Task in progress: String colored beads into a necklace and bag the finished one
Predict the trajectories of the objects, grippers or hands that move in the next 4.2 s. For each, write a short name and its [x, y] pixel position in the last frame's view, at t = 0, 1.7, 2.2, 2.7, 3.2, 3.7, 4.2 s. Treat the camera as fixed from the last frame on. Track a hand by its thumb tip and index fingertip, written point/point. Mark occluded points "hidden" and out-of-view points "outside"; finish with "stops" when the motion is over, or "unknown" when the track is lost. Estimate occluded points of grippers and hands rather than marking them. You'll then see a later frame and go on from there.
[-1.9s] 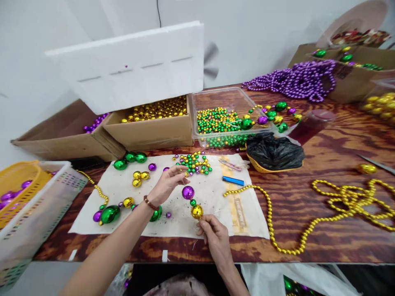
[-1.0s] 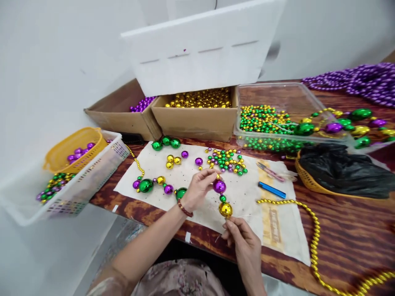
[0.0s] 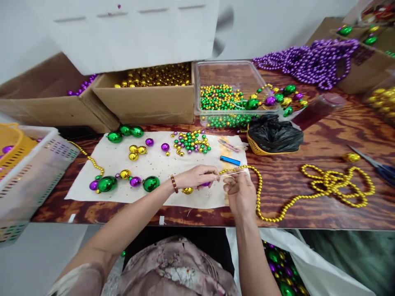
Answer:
long beading needle: [235, 173] hidden hidden [232, 179] [205, 180] [203, 187] [201, 188]
medium gold bead: [188, 190] [166, 174] [166, 173] [166, 173] hidden hidden hidden
medium purple bead: [204, 185] hidden [178, 184] stops
large green bead: [137, 132] [137, 132] [138, 133] [162, 141] [188, 148] stops
left hand: [220, 179]/[219, 184] [189, 186]/[190, 182] [140, 137]/[139, 124] [164, 145]/[161, 133] [183, 140]/[186, 141] [186, 139]/[193, 143] [186, 140]/[192, 141]

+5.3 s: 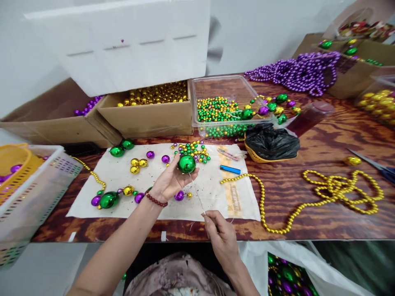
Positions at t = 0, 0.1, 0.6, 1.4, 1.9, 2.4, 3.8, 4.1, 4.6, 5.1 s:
long beading needle: [201, 202] [200, 202] [196, 196] [196, 199] [195, 197] [198, 198] [200, 181] [199, 183] stops
large green bead: [186, 164] [186, 165] [189, 167] [188, 175] [179, 167] [192, 182] [206, 195] [205, 197] stops
left hand: [180, 154]/[189, 158] [180, 154]/[189, 159] [184, 162]/[189, 157] [182, 174]/[187, 163] [170, 162]/[178, 156] [186, 178]/[193, 170] [192, 159]/[195, 158] [191, 162]/[193, 161] stops
right hand: [206, 217]/[201, 220] [206, 217]/[201, 221] [201, 211]/[194, 205] [200, 205]/[197, 209] [203, 212]/[200, 217] [199, 201]/[198, 209] [212, 206]/[209, 213] [212, 210]/[208, 216] [212, 211]/[208, 219] [212, 213]/[209, 219]

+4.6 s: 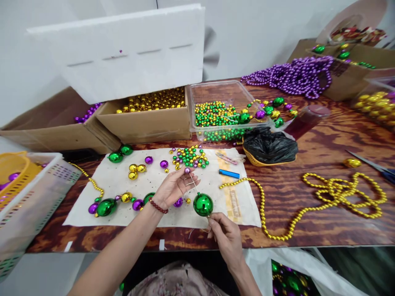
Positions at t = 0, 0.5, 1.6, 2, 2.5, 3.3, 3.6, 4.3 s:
multicolored bead necklace: [126, 197] [126, 197] [126, 197] [126, 197] [137, 204] stops
long beading needle: [196, 190] [197, 190] [236, 189] [269, 195] [259, 191] [248, 187] [229, 191] [209, 196]
large green bead: [203, 205] [203, 205] [214, 211] [209, 213] [199, 213] [188, 213] stops
small purple bead: [187, 171] [187, 172] hidden hidden hidden [204, 208] stops
medium gold bead: [141, 169] [141, 169] [141, 169] [141, 169] [141, 169] [142, 168] [150, 165] [193, 168]
left hand: [186, 167]/[192, 170] [187, 169]/[191, 169] [230, 195]/[232, 203] [228, 200]/[228, 212] [209, 211]/[207, 209] [143, 171]/[143, 166] [156, 169]/[155, 162] [190, 162]/[194, 161]
right hand: [210, 218]/[207, 226] [211, 220]/[208, 226] [233, 196]/[230, 193] [243, 192]/[240, 195] unknown

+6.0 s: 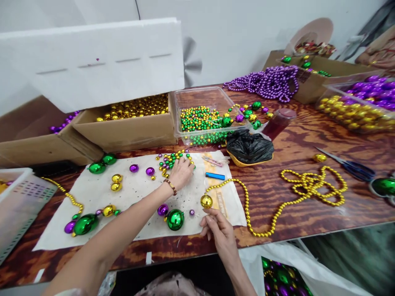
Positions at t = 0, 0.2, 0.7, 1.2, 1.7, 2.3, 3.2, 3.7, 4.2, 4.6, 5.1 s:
long beading needle: [204, 190] [206, 193] [193, 195] [198, 196] [197, 185] [188, 190] [188, 192] [193, 196] [200, 200] [205, 192] [197, 194]
medium gold bead: [206, 201] [208, 205] [199, 210] [200, 205] [201, 203] [197, 210] [195, 212] [194, 201] [202, 207] [209, 205] [203, 209]
small green bead: hidden [189, 167] [183, 172] [197, 191] [199, 192] [193, 199] [191, 201] [191, 192] [198, 197] [206, 195] [198, 197]
medium purple bead: [150, 172] [150, 172] [150, 172] [150, 172] [150, 172] [176, 172] [177, 172] [186, 180] [195, 188] [203, 186] [194, 188]
left hand: [192, 172]/[194, 174] [191, 171]/[193, 171] [184, 168]/[188, 170] [191, 180]/[192, 178] [157, 167]/[149, 171] [176, 171]/[179, 165] [177, 171]/[181, 165] [186, 182]/[188, 170] [192, 182]/[196, 172] [188, 170]/[190, 173] [185, 166]/[189, 166]
right hand: [209, 215]/[203, 213] [209, 216]/[206, 217] [204, 221]/[199, 225] [204, 216]/[200, 217] [205, 214]/[202, 215] [202, 220]/[198, 224] [200, 221]/[195, 227] [198, 211]/[193, 212] [206, 214]/[203, 216] [211, 213]/[207, 216] [208, 217]/[203, 223]

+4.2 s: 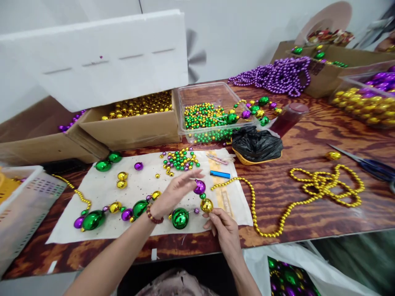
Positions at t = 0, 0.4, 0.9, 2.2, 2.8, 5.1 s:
multicolored bead necklace: [127, 215] [127, 215] [127, 215] [127, 215] [127, 215] [102, 223]
long beading needle: [204, 199] [210, 191] [202, 193] [233, 176] [268, 185] hidden
medium gold bead: [207, 206] [213, 203] [207, 207] [210, 209] hidden [191, 195]
small green bead: [203, 196] [210, 193] [203, 195] hidden hidden [180, 193]
medium purple bead: [199, 187] [208, 184] [199, 186] [228, 194] hidden [176, 188]
left hand: [197, 180]/[201, 171] [192, 169]/[194, 172] [189, 165]/[193, 165] [237, 182]/[237, 173] [239, 198]/[242, 201] [173, 185]/[176, 185]
right hand: [211, 213]/[208, 215] [216, 212]/[212, 215] [213, 216]/[207, 222] [236, 180]/[232, 178] [255, 188]/[254, 189] outside

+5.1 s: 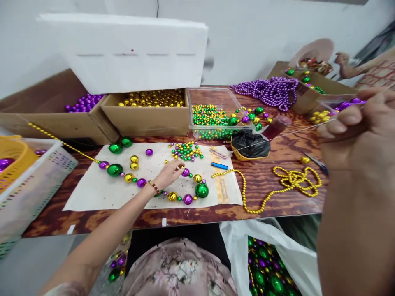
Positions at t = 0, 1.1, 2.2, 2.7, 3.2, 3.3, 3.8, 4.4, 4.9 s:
long beading needle: hidden [187, 132] [198, 148] [184, 153] [171, 158] [168, 159] [166, 163] stops
medium gold bead: [134, 159] hidden [148, 150] [138, 143] stops
large green bead: [115, 148] [115, 148] [115, 148] [115, 145] [114, 142] [123, 137] [152, 138] stops
left hand: [184, 169]/[185, 169] [148, 152]/[147, 146] [150, 152]/[150, 147] [130, 139]/[124, 136] [123, 140]/[116, 139] [126, 136]/[123, 135] [146, 130]/[153, 134] stops
right hand: [343, 93]/[352, 97] [183, 151]/[180, 151] [193, 167]/[190, 167] unknown

